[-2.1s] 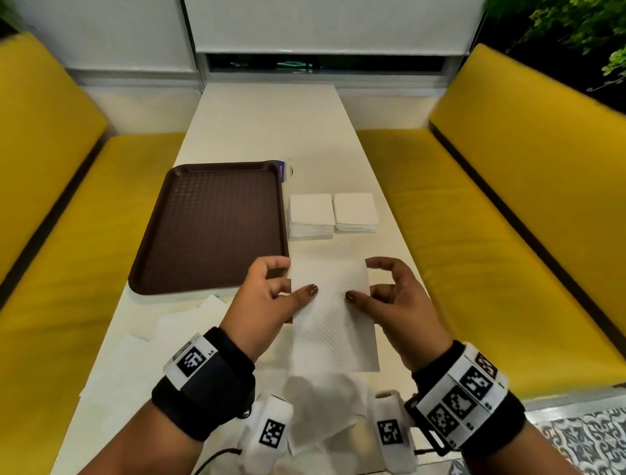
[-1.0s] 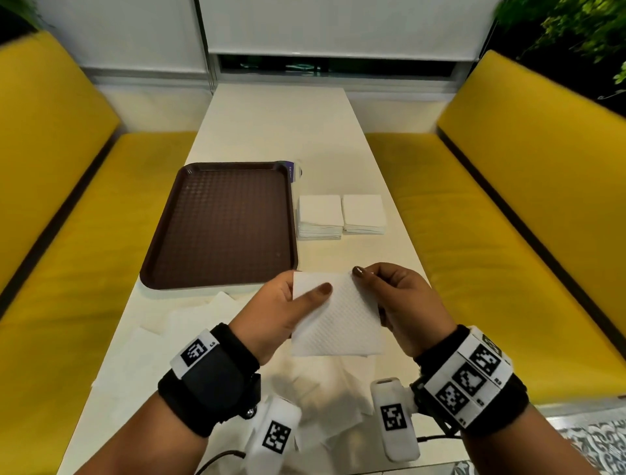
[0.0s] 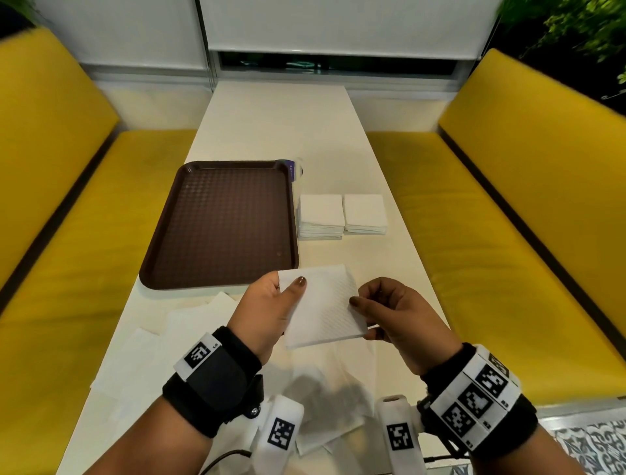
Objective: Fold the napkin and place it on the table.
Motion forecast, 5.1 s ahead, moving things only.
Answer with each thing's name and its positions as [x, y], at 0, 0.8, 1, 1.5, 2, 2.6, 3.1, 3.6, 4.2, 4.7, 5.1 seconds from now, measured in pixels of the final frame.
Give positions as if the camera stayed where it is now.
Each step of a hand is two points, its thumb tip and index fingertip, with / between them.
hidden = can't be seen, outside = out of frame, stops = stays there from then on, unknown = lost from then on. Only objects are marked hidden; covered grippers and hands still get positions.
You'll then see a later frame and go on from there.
white paper napkin: [322, 306] [339, 309] [347, 300] [361, 272] [355, 238] [368, 207] stops
white paper napkin: hidden hidden hidden hidden hidden hidden hidden [348, 331] [347, 337] [358, 318] [344, 286]
left hand: [302, 278]/[309, 282] [334, 267]/[332, 272] [342, 259]/[341, 263] [346, 228]/[347, 235] [335, 207]/[339, 210] [314, 211]/[316, 212] [310, 217]/[312, 218] [302, 234]/[304, 236] [290, 268]/[291, 268] [301, 290]/[298, 282] [329, 278]/[329, 271]
right hand: [352, 298]/[356, 301] [347, 270]/[344, 274] [352, 263]/[352, 266] [391, 243]/[387, 241] [376, 240]/[376, 241] [382, 209]/[387, 209] [381, 210]/[389, 215] [363, 271]/[370, 267] [356, 318]/[368, 305] [366, 282]/[372, 273] [368, 253]/[373, 234]

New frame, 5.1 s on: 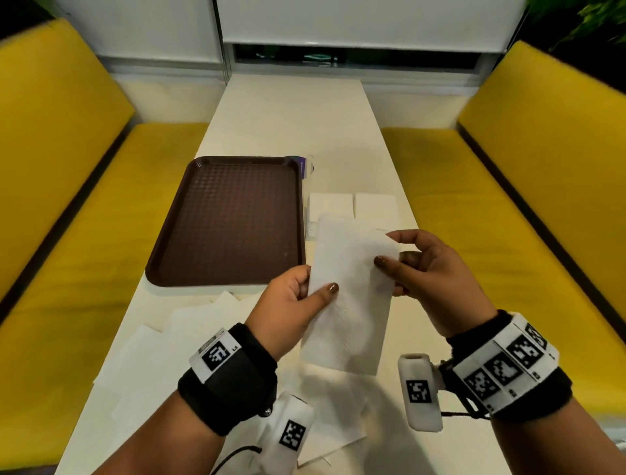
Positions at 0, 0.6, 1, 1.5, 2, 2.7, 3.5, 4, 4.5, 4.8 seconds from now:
white paper napkin: [349, 296] [336, 303] [333, 301] [325, 296] [310, 279] [329, 292] [341, 305] [346, 298] [359, 263] [354, 238]
left hand: [335, 285]/[335, 277] [316, 279]/[307, 252] [308, 276]/[305, 258] [303, 264]/[309, 263] [294, 266]/[298, 257] [307, 274]/[316, 265] [334, 270]/[328, 253] [338, 256]/[330, 239] [345, 234]/[340, 219] [338, 213]/[340, 201]
right hand: [377, 261]/[383, 240] [361, 286]/[365, 266] [362, 274]/[363, 258] [355, 256]/[356, 266] [346, 279]/[349, 288] [347, 260]/[350, 252] [347, 262]/[345, 267] [376, 265]/[376, 269] [380, 257]/[377, 256] [393, 232]/[390, 232]

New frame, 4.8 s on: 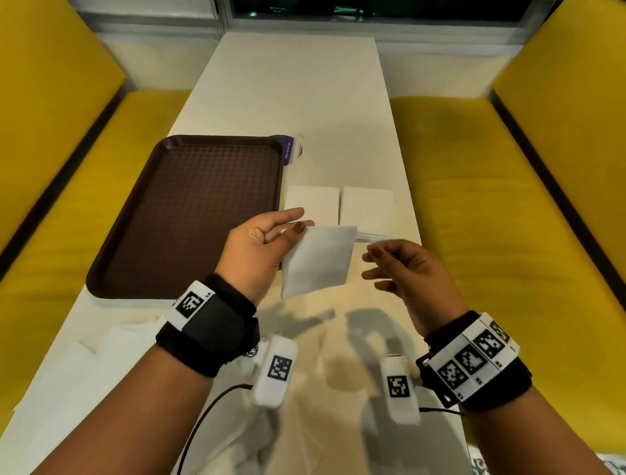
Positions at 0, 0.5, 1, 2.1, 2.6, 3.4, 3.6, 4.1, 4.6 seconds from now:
white paper napkin: [318, 260] [346, 237] [367, 209] stops
white paper napkin: hidden hidden hidden hidden hidden [128, 431] [126, 429] [90, 451] [20, 452]
left hand: [299, 226]/[303, 210] [305, 205]/[307, 196] [276, 211]/[279, 208] [182, 288]/[186, 289] [97, 373]/[93, 375] [127, 408]/[116, 384] [128, 408]/[118, 383] [95, 387]/[99, 381] [50, 389]/[60, 392]
right hand: [372, 252]/[369, 249] [369, 236]/[374, 242] [385, 206]/[389, 211] [287, 338]/[302, 343] [209, 390]/[220, 383] [134, 434]/[168, 403] [126, 425]/[173, 386] [125, 423]/[141, 382] [68, 441]/[81, 391]

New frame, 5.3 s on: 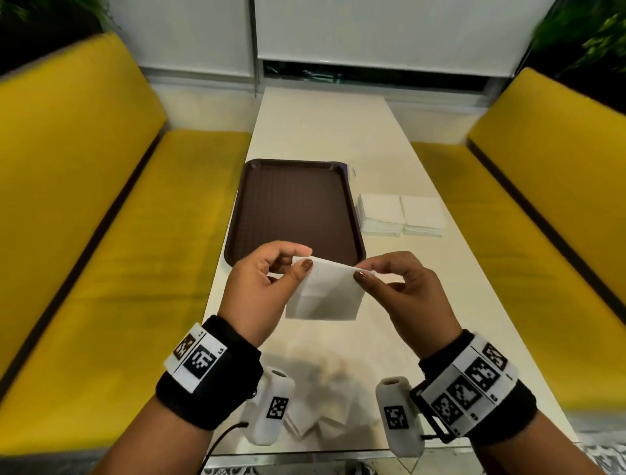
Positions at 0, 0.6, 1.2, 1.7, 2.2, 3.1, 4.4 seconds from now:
white paper napkin: [327, 289] [399, 254] [452, 218] [444, 199] [424, 208] stops
left hand: [307, 260]/[309, 253] [375, 222]/[379, 227] [433, 215]/[433, 217] [408, 198]/[408, 199] [396, 208]/[396, 209] [372, 215]/[372, 216] [302, 352]/[292, 341]
right hand: [360, 273]/[359, 274] [420, 233]/[414, 234] [461, 233]/[456, 232] [454, 209]/[456, 210] [432, 216]/[439, 219] [407, 241]/[415, 243] [318, 345]/[312, 329]

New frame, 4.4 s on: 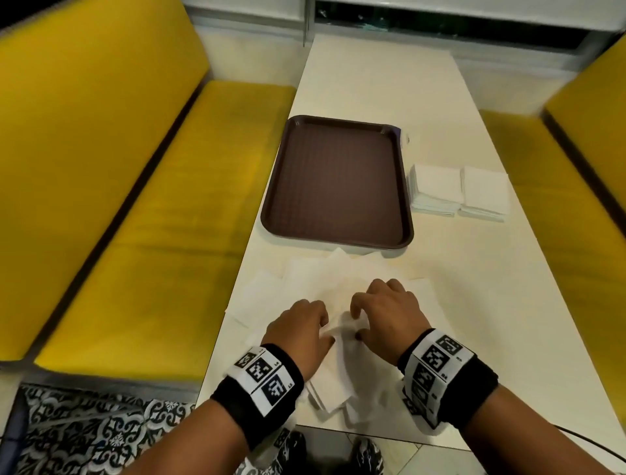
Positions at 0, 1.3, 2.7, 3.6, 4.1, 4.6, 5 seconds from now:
white paper napkin: [337, 353] [362, 278] [363, 286] [361, 290] [425, 268] [482, 233] [461, 235]
left hand: [335, 330]/[326, 317] [324, 249]/[316, 233] [351, 260]/[361, 259] [355, 244]/[357, 241] [425, 220]/[430, 220] [479, 191]/[474, 192] [434, 210]/[435, 211]
right hand: [353, 326]/[348, 308] [395, 260]/[411, 245] [396, 250]/[394, 244] [378, 256]/[381, 246] [462, 235]/[459, 237] [511, 235]/[509, 238] [482, 241]/[487, 245]

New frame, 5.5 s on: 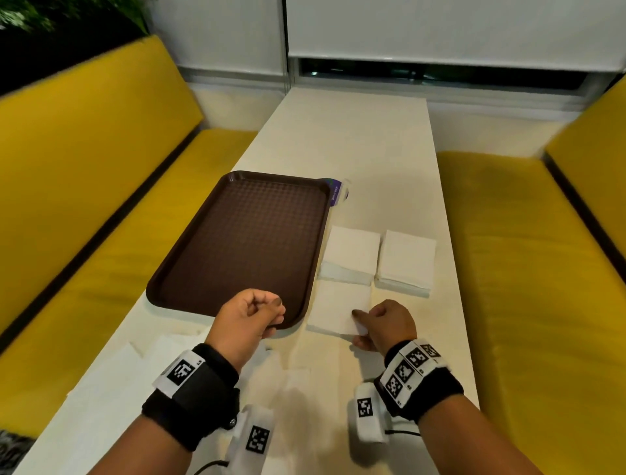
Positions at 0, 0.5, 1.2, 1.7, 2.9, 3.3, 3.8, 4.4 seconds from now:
white paper napkin: hidden hidden [196, 450] [196, 449] [124, 333] [42, 203] [55, 184] [55, 189]
left hand: [276, 300]/[278, 301] [245, 313]/[247, 317] [180, 418]/[167, 411] [204, 405]/[205, 392] [117, 283]/[108, 244] [24, 111]/[44, 107] [9, 122]/[102, 125] [42, 135]/[81, 127]
right hand: [355, 311]/[374, 315] [351, 323]/[368, 333] [214, 437]/[226, 426] [209, 442]/[229, 423] [185, 301]/[194, 268] [150, 137]/[146, 143] [140, 70]/[139, 77] [101, 155]/[162, 140]

